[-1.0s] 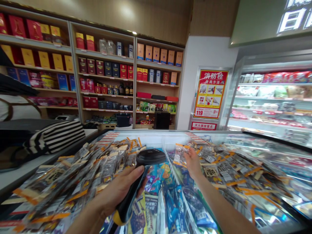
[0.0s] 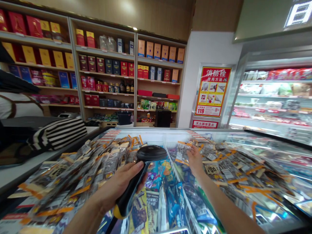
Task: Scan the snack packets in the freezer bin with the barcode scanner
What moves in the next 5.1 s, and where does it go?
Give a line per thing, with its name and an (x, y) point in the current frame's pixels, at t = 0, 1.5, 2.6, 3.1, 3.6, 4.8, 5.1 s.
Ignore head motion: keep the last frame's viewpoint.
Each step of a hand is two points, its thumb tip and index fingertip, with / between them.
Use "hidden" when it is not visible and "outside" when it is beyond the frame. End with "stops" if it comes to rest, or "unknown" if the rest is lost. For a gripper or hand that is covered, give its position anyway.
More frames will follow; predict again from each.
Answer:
black and yellow barcode scanner: (138, 173) (137, 172) (133, 173) (135, 175) (137, 177) (92, 169) (91, 172)
clear snack packet with orange edges: (183, 152) (186, 157) (186, 149) (183, 151) hidden (155, 150) (146, 155)
left hand: (144, 162)/(145, 176) (144, 166)/(143, 183) (139, 163)/(139, 179) (141, 165)/(141, 178) (141, 172)/(139, 188) (103, 153)/(103, 169) (104, 157)/(102, 174)
right hand: (187, 150)/(187, 145) (189, 150)/(190, 142) (187, 154)/(187, 151) (189, 151)/(191, 152) unknown

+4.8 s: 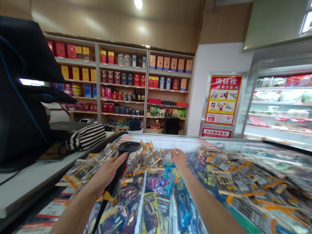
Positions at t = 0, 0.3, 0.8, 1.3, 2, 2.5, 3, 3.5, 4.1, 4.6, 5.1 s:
black and yellow barcode scanner: (120, 166) (120, 167) (148, 169) (150, 179) (157, 166) (156, 174) (154, 173) (154, 173) (155, 177) (148, 171) (116, 177)
clear snack packet with orange edges: (167, 155) (158, 160) hidden hidden hidden hidden hidden hidden hidden hidden hidden
clear snack packet with tan edges: hidden hidden (209, 162) (208, 173) (198, 156) (199, 157) (197, 161) (196, 163) (196, 165) (194, 163) (163, 155)
left hand: (128, 153)/(127, 167) (130, 157)/(127, 171) (155, 160)/(153, 175) (157, 169)/(156, 184) (163, 154)/(163, 166) (160, 165)/(165, 174) (161, 167)/(160, 178) (161, 166)/(161, 179) (161, 171)/(162, 181) (154, 159)/(156, 169) (124, 161)/(125, 173)
right hand: (173, 150)/(174, 149) (166, 153)/(165, 154) (210, 167)/(211, 162) (212, 180)/(210, 175) (200, 158)/(200, 154) (201, 158)/(201, 154) (199, 161)/(195, 157) (198, 163)/(195, 159) (198, 163)/(199, 158) (197, 163)/(199, 159) (167, 149)/(165, 147)

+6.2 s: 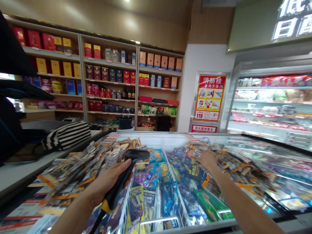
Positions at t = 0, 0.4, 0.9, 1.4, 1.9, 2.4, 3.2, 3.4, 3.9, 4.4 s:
black and yellow barcode scanner: (124, 174) (121, 178) (123, 184) (129, 178) (93, 179) (87, 185) (131, 183) (135, 184) (129, 188) (130, 184)
clear snack packet with orange edges: (197, 154) (181, 151) (172, 155) (173, 155) (162, 150) hidden hidden hidden hidden hidden
clear snack packet with orange edges: hidden hidden hidden hidden hidden hidden (198, 164) (188, 162) (170, 155) (172, 155)
left hand: (132, 160)/(133, 170) (128, 164)/(129, 174) (130, 166)/(135, 176) (136, 163)/(141, 173) (105, 161)/(106, 172) (98, 165)/(99, 179) (141, 167)/(141, 180) (144, 168)/(144, 180) (139, 169)/(139, 182) (138, 165)/(141, 177)
right hand: (198, 158)/(202, 153) (185, 150)/(185, 146) (176, 157)/(176, 156) (177, 157)/(178, 156) (168, 149)/(168, 145) unknown

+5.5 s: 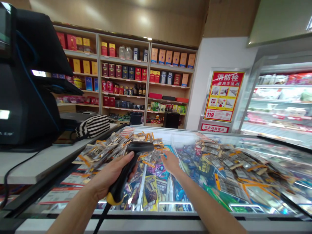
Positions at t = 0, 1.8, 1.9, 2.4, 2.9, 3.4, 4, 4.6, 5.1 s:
black and yellow barcode scanner: (127, 169) (165, 174) (166, 174) (169, 172) (170, 169) (146, 162) (133, 158) (155, 161) (160, 168)
clear snack packet with orange edges: hidden (194, 149) (194, 150) (195, 149) (194, 150) (188, 151) (155, 156) hidden hidden
clear snack packet with orange edges: hidden hidden hidden hidden hidden hidden hidden (207, 163) (194, 159)
left hand: (135, 154)/(136, 167) (171, 159)/(171, 171) (172, 160)/(173, 170) (175, 158)/(177, 169) (175, 153)/(177, 165) (151, 150)/(153, 161) (138, 146)/(138, 155) (161, 149)/(161, 158) (166, 154)/(166, 165)
right hand: (163, 156)/(162, 152) (195, 152)/(196, 150) (196, 153)/(197, 151) (196, 153)/(197, 152) (195, 153)/(197, 152) (190, 154)/(191, 149) (162, 155)/(164, 149) (210, 161)/(209, 163) (196, 162)/(198, 162)

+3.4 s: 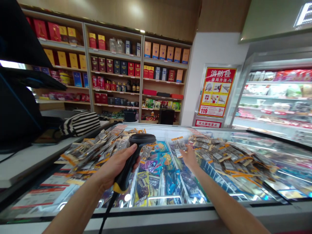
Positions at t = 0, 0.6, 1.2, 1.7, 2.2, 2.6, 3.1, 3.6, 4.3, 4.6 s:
black and yellow barcode scanner: (131, 159) (119, 155) (143, 158) (147, 164) (156, 169) (156, 165) (135, 158) (127, 158) (154, 154) (152, 156)
clear snack packet with orange edges: (179, 147) (146, 153) hidden hidden hidden hidden hidden hidden hidden hidden
clear snack packet with orange edges: hidden hidden (198, 157) (185, 154) (185, 145) (185, 145) (179, 147) (151, 154) hidden hidden
clear snack packet with tan edges: hidden hidden hidden hidden hidden hidden hidden hidden (199, 145) (191, 149)
left hand: (137, 146)/(139, 158) (124, 143)/(125, 152) (149, 146)/(149, 155) (153, 150)/(154, 162) (163, 154)/(164, 167) (162, 151)/(163, 163) (141, 146)/(141, 156) (134, 146)/(134, 156) (158, 144)/(159, 155) (157, 145)/(158, 156)
right hand: (181, 149)/(182, 145) (153, 151)/(156, 146) (201, 155)/(200, 158) (187, 157)/(189, 157) (185, 147)/(187, 145) (185, 148)/(186, 146) (176, 149)/(179, 142) (156, 144)/(158, 145) (199, 149)/(199, 146) (192, 151)/(193, 152)

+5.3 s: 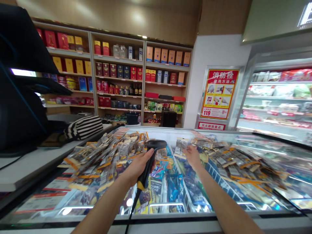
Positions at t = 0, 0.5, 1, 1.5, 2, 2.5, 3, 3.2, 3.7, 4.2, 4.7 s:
black and yellow barcode scanner: (149, 161) (156, 158) (158, 156) (156, 156) (147, 149) (150, 147) (158, 148) (158, 149) (155, 149) stops
clear snack packet with tan edges: (181, 149) (181, 149) (182, 149) (186, 148) (175, 149) hidden hidden hidden hidden hidden hidden
clear snack packet with tan edges: hidden hidden hidden hidden hidden hidden (199, 144) (193, 148) (188, 147) (186, 145) (186, 144)
left hand: (153, 148)/(155, 161) (161, 147)/(161, 159) (162, 145)/(163, 156) (160, 147)/(162, 158) (150, 140)/(152, 150) (152, 138)/(156, 146) (161, 141)/(164, 150) (160, 140)/(165, 150) (159, 142)/(160, 152) stops
right hand: (184, 150)/(184, 149) (185, 151)/(184, 150) (186, 152)/(185, 150) (189, 150)/(188, 149) (180, 151)/(179, 147) (178, 144)/(178, 145) (202, 150)/(200, 147) (196, 151)/(196, 152) (191, 146)/(192, 146) stops

